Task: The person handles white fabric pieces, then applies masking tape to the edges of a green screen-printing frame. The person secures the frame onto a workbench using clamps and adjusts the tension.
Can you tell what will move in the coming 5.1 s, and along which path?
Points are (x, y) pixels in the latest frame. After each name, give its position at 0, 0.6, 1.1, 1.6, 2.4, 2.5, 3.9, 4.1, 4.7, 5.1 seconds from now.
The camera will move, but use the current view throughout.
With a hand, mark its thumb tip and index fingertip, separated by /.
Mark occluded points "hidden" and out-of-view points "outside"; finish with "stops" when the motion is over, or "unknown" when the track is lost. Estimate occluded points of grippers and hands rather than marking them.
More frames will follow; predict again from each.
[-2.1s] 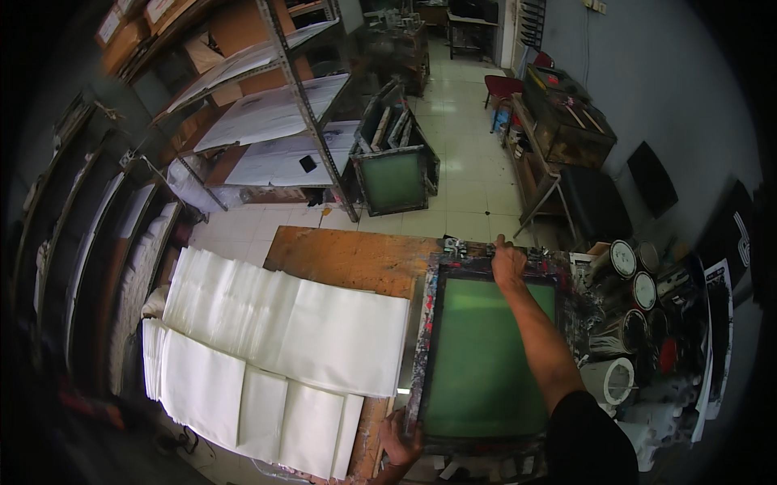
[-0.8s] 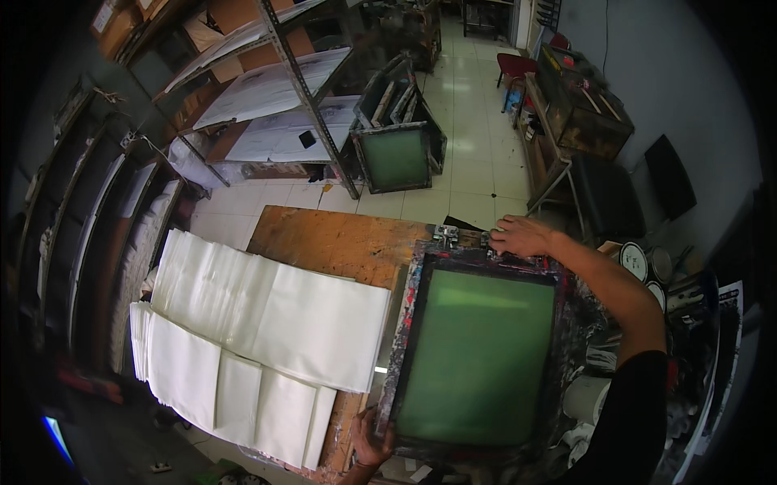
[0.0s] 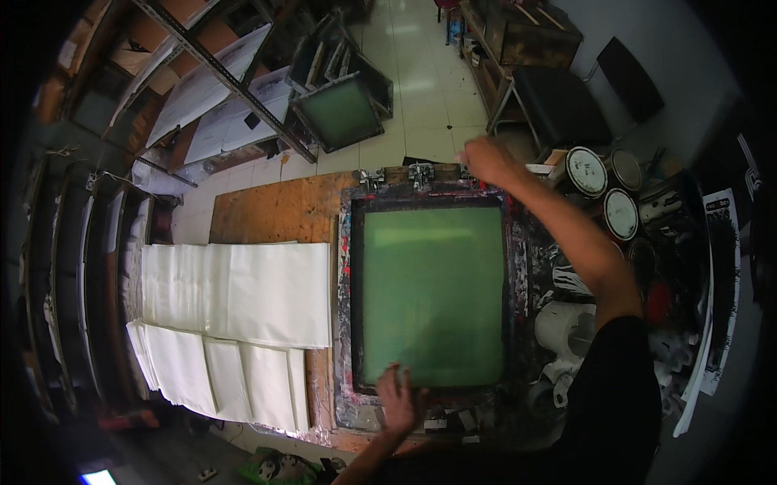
metal screw clamp: (469, 172) (476, 170) (476, 172) (475, 171) (485, 168) (485, 167) (474, 172) stops
left hand: (429, 389)/(407, 366) (460, 385)/(449, 359) (461, 395)/(454, 371) (459, 393)/(450, 371) (478, 390)/(477, 371) (480, 390)/(478, 369) (478, 393)/(477, 370) (472, 389)/(471, 369) (481, 397)/(481, 374) (485, 399)/(490, 374)
right hand: (464, 160)/(471, 158) (473, 161)/(478, 158) (495, 179)/(485, 173) (477, 173)/(480, 168) (492, 163)/(496, 161) (493, 161)/(498, 161) (473, 152)/(471, 138) (398, 163)/(394, 152) (387, 164)/(393, 161) (395, 159)/(405, 154)

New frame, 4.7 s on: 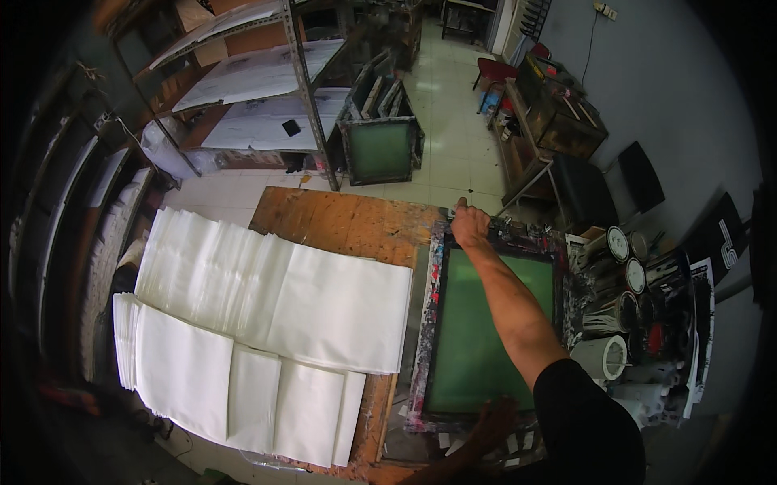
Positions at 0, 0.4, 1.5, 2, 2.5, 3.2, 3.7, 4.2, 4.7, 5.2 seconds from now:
left hand: (514, 425)/(517, 404) (518, 426)/(526, 403) (502, 424)/(506, 403) (487, 434)/(486, 415) (485, 439)/(481, 418) (479, 439)/(477, 418) (479, 437)/(477, 416) (482, 430)/(477, 411) (497, 418)/(497, 393) (505, 414)/(505, 392)
right hand: (459, 210)/(462, 209) (467, 208)/(475, 205) (503, 226)/(498, 217) (499, 234)/(492, 229) (496, 233)/(490, 224) (491, 233)/(488, 221) (492, 232)/(497, 223) (484, 224)/(493, 223) (486, 214)/(495, 217) (490, 215)/(500, 218)

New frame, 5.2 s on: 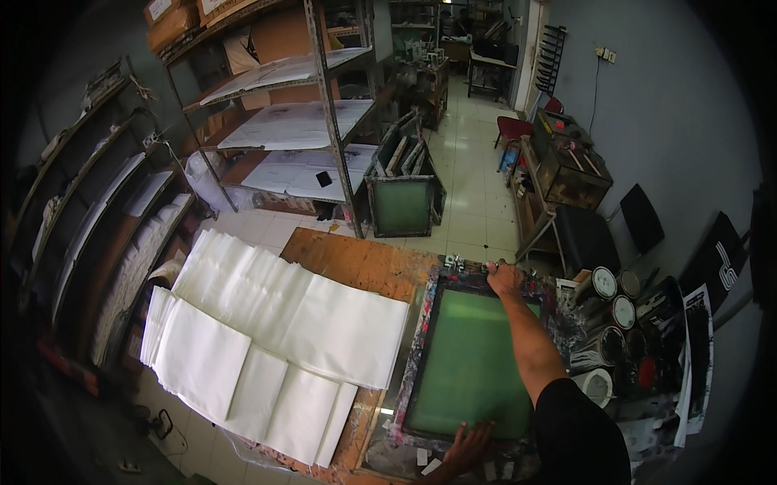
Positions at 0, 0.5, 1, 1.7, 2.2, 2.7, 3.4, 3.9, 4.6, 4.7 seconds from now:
green screen-printing frame: (474, 361) (474, 361) (474, 361) (474, 361) (474, 361) (474, 361) (474, 361) (474, 361) (489, 379) (489, 379)
left hand: (490, 446)/(491, 424) (492, 447)/(492, 426) (493, 449)/(492, 429) (492, 448)/(490, 427) (485, 449)/(485, 428) (496, 459)/(502, 438) (493, 460)/(505, 442) (459, 456)/(453, 437) (398, 435)/(400, 435) (399, 434)/(400, 435)
right hand: (488, 263)/(499, 266) (493, 269)/(494, 265) (493, 268)/(494, 265) (496, 261)/(504, 254) (526, 274)/(526, 276) (539, 275)/(542, 273) (544, 267)/(547, 273) (492, 365)/(495, 349) (462, 454)/(463, 435) (462, 452)/(464, 434)

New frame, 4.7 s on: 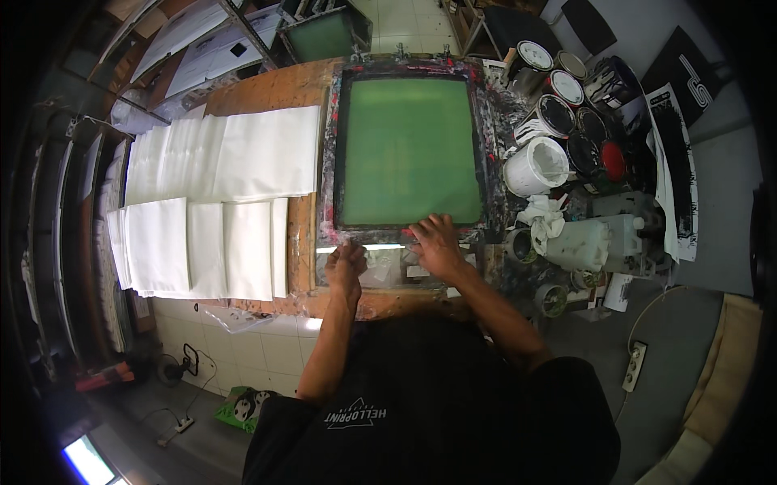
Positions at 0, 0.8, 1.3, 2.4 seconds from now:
green screen-printing frame: (408, 149) (402, 146) (403, 145) (291, 263)
left hand: (345, 240)/(349, 242) (345, 241)/(347, 246) (343, 240)/(346, 246) (297, 444)/(371, 437)
right hand: (415, 248)/(408, 224) (372, 233)/(388, 218) (373, 234)/(388, 217) (394, 295)/(395, 291)

